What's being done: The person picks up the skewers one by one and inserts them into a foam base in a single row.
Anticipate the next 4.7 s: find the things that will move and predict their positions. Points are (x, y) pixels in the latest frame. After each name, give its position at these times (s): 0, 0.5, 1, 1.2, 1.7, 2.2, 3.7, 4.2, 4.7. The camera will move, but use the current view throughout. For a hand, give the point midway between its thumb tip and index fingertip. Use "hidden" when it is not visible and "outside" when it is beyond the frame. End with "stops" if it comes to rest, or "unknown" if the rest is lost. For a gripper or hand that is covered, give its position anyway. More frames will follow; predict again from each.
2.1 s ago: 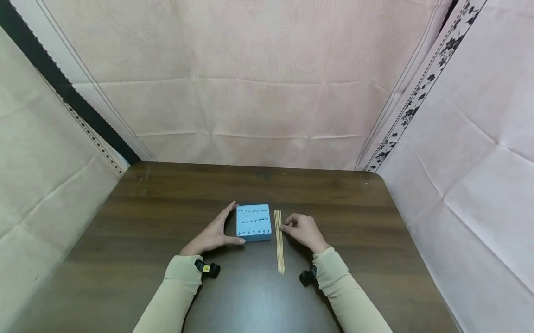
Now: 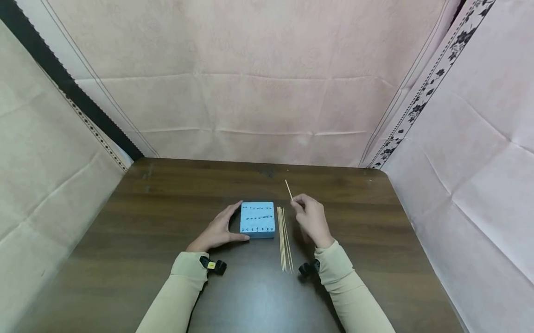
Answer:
wooden skewer: (295, 208) (261, 197) (253, 204) (251, 205) (248, 208) (247, 208) (245, 213) stops
right hand: (290, 203) (257, 197) (250, 201) (248, 203) (244, 207) (244, 208) (242, 215) (246, 212) (279, 209)

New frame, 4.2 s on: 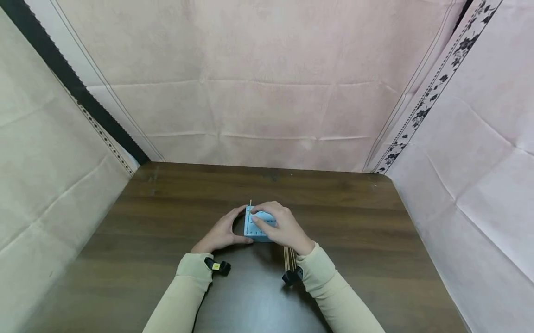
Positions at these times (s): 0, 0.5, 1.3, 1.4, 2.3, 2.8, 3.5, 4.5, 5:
wooden skewer: hidden (291, 244) (294, 242) (293, 242) (312, 229) (315, 222) (312, 218) (281, 191) (261, 204)
right hand: (251, 216) (283, 213) (291, 234) (291, 234) (306, 225) (311, 219) (308, 216) (277, 193) (257, 204)

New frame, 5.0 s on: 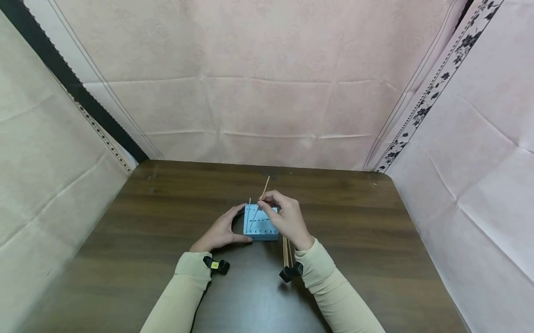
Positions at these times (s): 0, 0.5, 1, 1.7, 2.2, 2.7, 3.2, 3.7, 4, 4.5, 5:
wooden skewer: (260, 203) (259, 205) (258, 207) (260, 206) (256, 207) (253, 211) (256, 213) (258, 209) (260, 209) (253, 214) (254, 215)
right hand: (257, 203) (256, 205) (254, 209) (257, 208) (252, 209) (250, 215) (253, 216) (256, 210) (256, 210) (252, 217) (251, 220)

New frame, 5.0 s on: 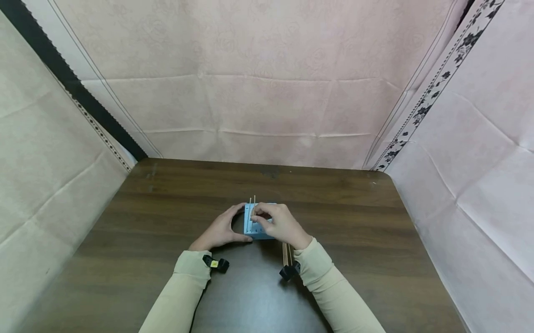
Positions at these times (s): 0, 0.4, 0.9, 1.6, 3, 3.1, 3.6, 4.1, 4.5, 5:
wooden skewer: hidden hidden (289, 242) (290, 241) (306, 223) (306, 223) (305, 221) (301, 218) (300, 218) (295, 211)
right hand: (251, 219) (251, 218) (270, 218) (287, 230) (302, 220) (302, 219) (299, 214) (297, 212) (295, 210) (291, 204)

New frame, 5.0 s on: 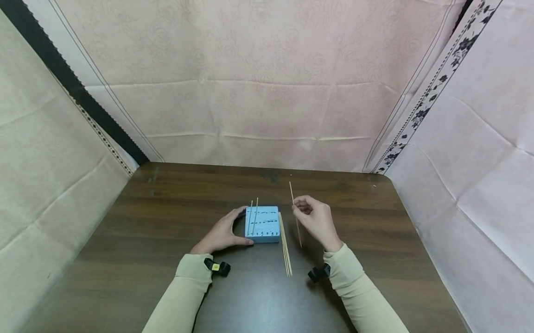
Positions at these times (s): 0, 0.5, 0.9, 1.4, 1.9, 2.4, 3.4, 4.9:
wooden skewer: (295, 213) (283, 199) (270, 202) (262, 209) (260, 213) stops
right hand: (292, 207) (280, 197) (268, 199) (260, 206) (257, 212) (257, 215) (257, 218) (285, 234)

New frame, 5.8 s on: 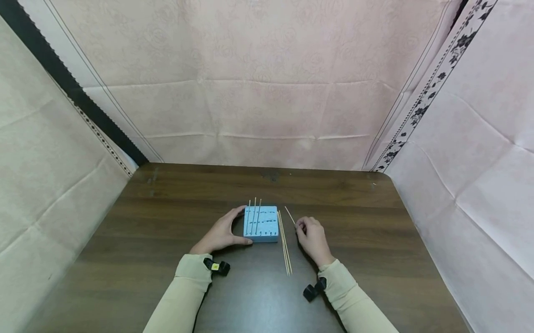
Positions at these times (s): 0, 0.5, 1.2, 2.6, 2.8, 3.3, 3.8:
wooden skewer: (299, 230) (303, 228) (307, 224) (292, 208) (289, 207) (278, 207) (269, 211)
right hand: (295, 226) (299, 225) (303, 221) (288, 208) (285, 207) (275, 208) (266, 211)

